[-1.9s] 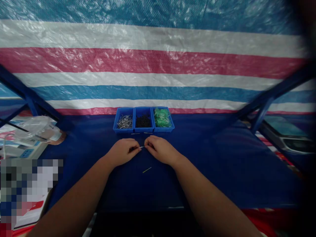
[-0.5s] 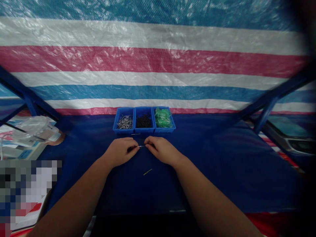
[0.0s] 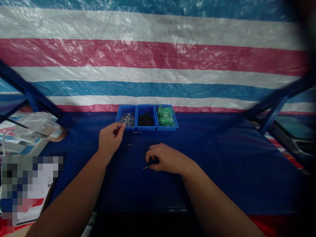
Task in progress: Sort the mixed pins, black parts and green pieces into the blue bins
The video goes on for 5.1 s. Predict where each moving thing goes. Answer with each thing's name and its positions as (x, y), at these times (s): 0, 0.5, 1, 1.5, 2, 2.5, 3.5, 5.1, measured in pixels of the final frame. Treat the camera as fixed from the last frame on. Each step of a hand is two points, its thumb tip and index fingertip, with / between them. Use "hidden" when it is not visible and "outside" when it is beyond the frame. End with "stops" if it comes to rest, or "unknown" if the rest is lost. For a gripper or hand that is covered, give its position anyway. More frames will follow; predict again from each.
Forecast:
silver metal pin: (147, 167) (145, 148) (139, 146) (124, 127) hidden hidden hidden hidden
silver metal pin: (138, 132) (138, 132) (138, 132) (136, 133) (139, 138) (140, 140) (140, 143) hidden
silver metal pin: (127, 145) (127, 145) (127, 145) (127, 145) (129, 144) (126, 131) hidden hidden
left hand: (125, 126)/(124, 128) (138, 144)/(134, 145) (136, 148)/(134, 152) (127, 129)/(125, 132) (125, 145)/(127, 146) (124, 132)/(124, 132) unknown
right hand: (152, 167)/(148, 164) (150, 147)/(147, 149) (146, 146)/(144, 147) (141, 139)/(138, 132) (144, 138)/(142, 138) (145, 139)/(143, 140) (145, 143)/(143, 145) (137, 144)/(135, 144)

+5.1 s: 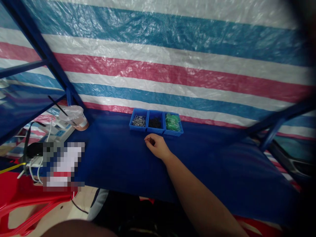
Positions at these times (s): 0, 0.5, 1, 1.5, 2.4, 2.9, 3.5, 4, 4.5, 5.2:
blue plastic bin: (139, 120) (139, 120) (139, 120) (139, 120) (134, 137) (136, 132) (136, 131) (137, 131) stops
pile of silver pins: (139, 121) (139, 121) (139, 121) (139, 122) (137, 140) (137, 135) (137, 134) (139, 134) (142, 137) (142, 137)
right hand: (147, 142)/(145, 142) (147, 144)/(145, 143) (146, 144)/(145, 143) (146, 143)/(146, 143) (132, 153)/(144, 129) (134, 149)/(149, 128) (136, 146)/(151, 128) (137, 147)/(152, 128) (139, 148)/(151, 130) (140, 148)/(153, 129)

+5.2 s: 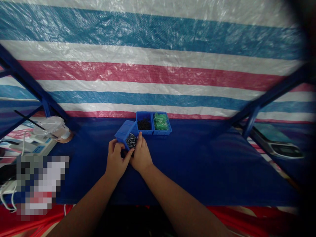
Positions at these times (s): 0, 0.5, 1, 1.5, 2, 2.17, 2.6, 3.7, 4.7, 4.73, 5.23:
blue plastic bin: (127, 135) (129, 135) (129, 135) (129, 134) (131, 135) (131, 135) (132, 137) (122, 133) (108, 130) (108, 130) (108, 124)
left hand: (131, 149)/(125, 149) (132, 149)/(127, 149) (132, 149)/(126, 147) (133, 150)/(121, 141) (133, 150)/(122, 135) (132, 150)/(123, 137) (131, 150)/(123, 136) (124, 147)/(114, 134) (115, 142)/(100, 131) (115, 141)/(100, 131) (109, 129)/(103, 123)
right hand: (130, 152)/(141, 131) (128, 150)/(142, 130) (128, 151)/(141, 131) (126, 152)/(139, 133) (126, 153)/(138, 134) (126, 153)/(137, 134) (126, 154)/(136, 135) (124, 155)/(135, 135) stops

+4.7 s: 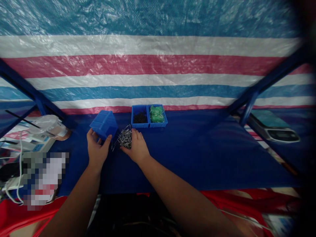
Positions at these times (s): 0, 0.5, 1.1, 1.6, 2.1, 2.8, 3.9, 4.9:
blue plastic bin: (104, 125) (104, 119) (115, 118) stops
pile of silver pins: (125, 138) (124, 139) (124, 139) (123, 138) (126, 139) (127, 138) (125, 142) (135, 149)
left hand: (111, 136)/(96, 127) (105, 125)/(98, 118) (109, 115)/(109, 114) (112, 114)/(112, 115) (124, 126)/(124, 125) (127, 134)/(124, 131) (127, 142)/(127, 131) (136, 149)/(134, 137)
right hand: (121, 148)/(132, 129) (121, 148)/(132, 129) (121, 148)/(132, 129) (122, 147)/(132, 129) (122, 148)/(131, 129) (123, 146)/(128, 130) (123, 149)/(125, 132) (135, 156)/(132, 139)

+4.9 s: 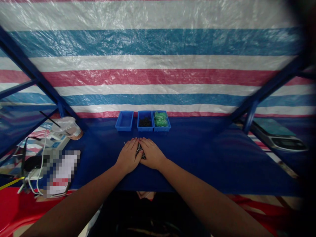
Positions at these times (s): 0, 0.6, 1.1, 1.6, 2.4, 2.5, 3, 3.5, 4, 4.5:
pile of silver pins: (141, 150) (152, 152) (152, 152) (154, 151) stops
left hand: (141, 151)/(140, 140) (150, 154)/(147, 139) (149, 152)/(145, 140) (149, 163)/(144, 139) (133, 130)/(133, 122) (131, 125)/(131, 121) (130, 130)/(131, 129) (132, 127)/(129, 129) (143, 129)/(142, 127) (139, 128)/(138, 127)
right hand: (140, 157)/(138, 141) (148, 162)/(148, 141) (147, 162)/(149, 141) (156, 157)/(161, 136) (165, 145)/(166, 137) (173, 139)/(172, 135) (187, 133)/(186, 143) (178, 136)/(177, 143) (167, 137)/(167, 135) (166, 137)/(169, 136)

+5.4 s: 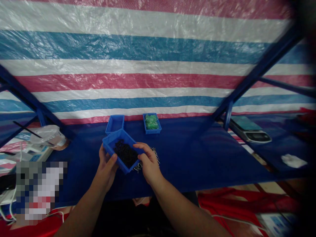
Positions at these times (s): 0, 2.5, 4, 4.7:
blue plastic bin: (122, 151) (136, 134) (128, 136) (127, 136)
pile of small black parts: (125, 153) hidden (138, 144) (138, 144)
left hand: (115, 153)/(107, 142) (142, 148)/(133, 121) (139, 149)/(121, 132) (138, 150)/(121, 133)
right hand: (140, 155)/(134, 147) (140, 135)/(133, 133) (140, 133)/(137, 136) (142, 135)/(138, 135)

